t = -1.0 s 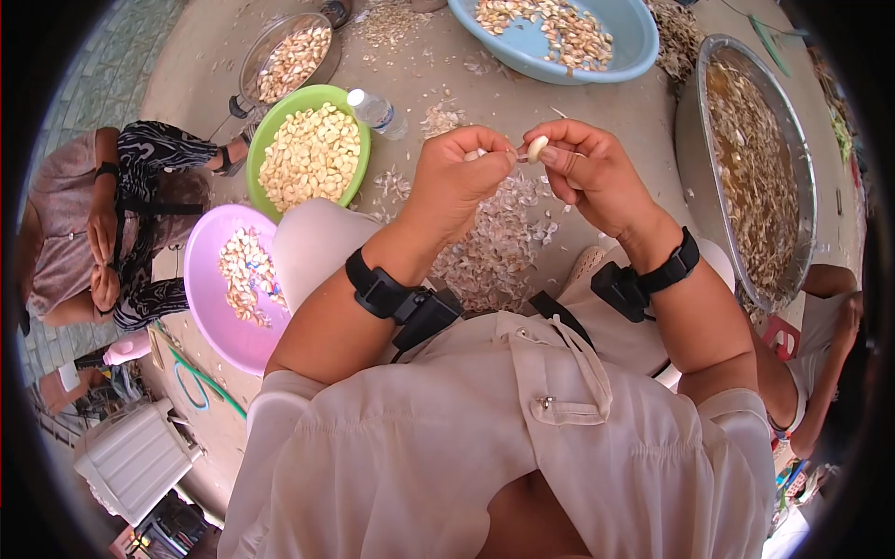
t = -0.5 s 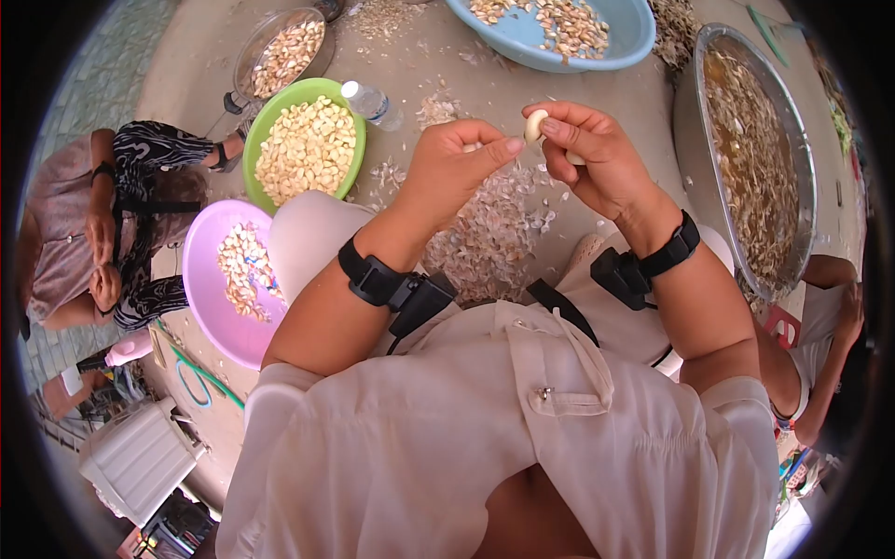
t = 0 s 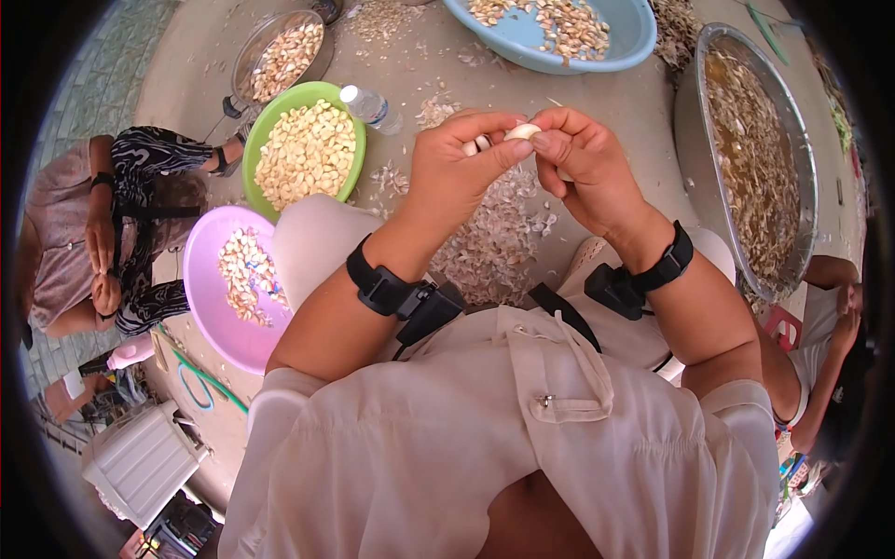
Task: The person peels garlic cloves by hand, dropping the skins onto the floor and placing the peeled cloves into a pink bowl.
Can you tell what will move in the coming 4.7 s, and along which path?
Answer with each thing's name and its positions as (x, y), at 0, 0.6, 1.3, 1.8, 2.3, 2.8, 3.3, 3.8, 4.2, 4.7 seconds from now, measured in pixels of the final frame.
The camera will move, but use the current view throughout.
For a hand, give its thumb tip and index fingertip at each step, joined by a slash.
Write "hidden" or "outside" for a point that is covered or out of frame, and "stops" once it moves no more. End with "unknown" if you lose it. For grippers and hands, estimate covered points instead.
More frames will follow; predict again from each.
pale garlic clove: (523, 133) (526, 137) (531, 144) (523, 157) (526, 159) (531, 159) (534, 164) (529, 162) (524, 159) (527, 145)
peeled garlic clove: (565, 173) (571, 152) (582, 155) (569, 161) (571, 159) (576, 157) (579, 157) (575, 160) (563, 163) (570, 153)
left hand: (526, 146)/(520, 123) (511, 115)/(515, 132) (511, 143)/(511, 137) (513, 164)/(513, 156) (518, 168)/(514, 161) (518, 168)/(518, 164) (512, 169)/(512, 167) (514, 170)/(511, 165) (513, 168)/(507, 165) (514, 158)/(513, 152)
right hand: (542, 134)/(533, 128) (533, 148)/(533, 138) (544, 157)/(536, 138) (531, 164)/(524, 147) (536, 162)/(526, 146) (540, 164)/(529, 158) (543, 166)/(532, 155) (539, 166)/(530, 155) (535, 171)/(527, 151) (535, 151)/(521, 131)

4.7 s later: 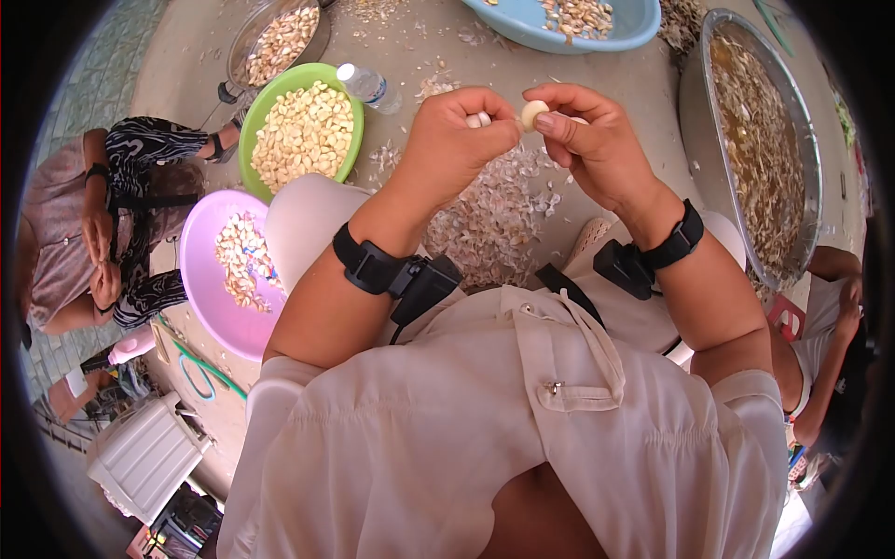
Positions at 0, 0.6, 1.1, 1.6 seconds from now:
peeled garlic clove: (578, 123) (581, 146) (577, 137) (574, 128)
left hand: (519, 128)/(517, 122) (491, 91)/(490, 96) (530, 131)/(519, 120) (513, 126)/(514, 122)
right hand: (541, 120)/(526, 100) (558, 111)/(535, 91) (551, 109)/(541, 90) (533, 121)/(524, 106)

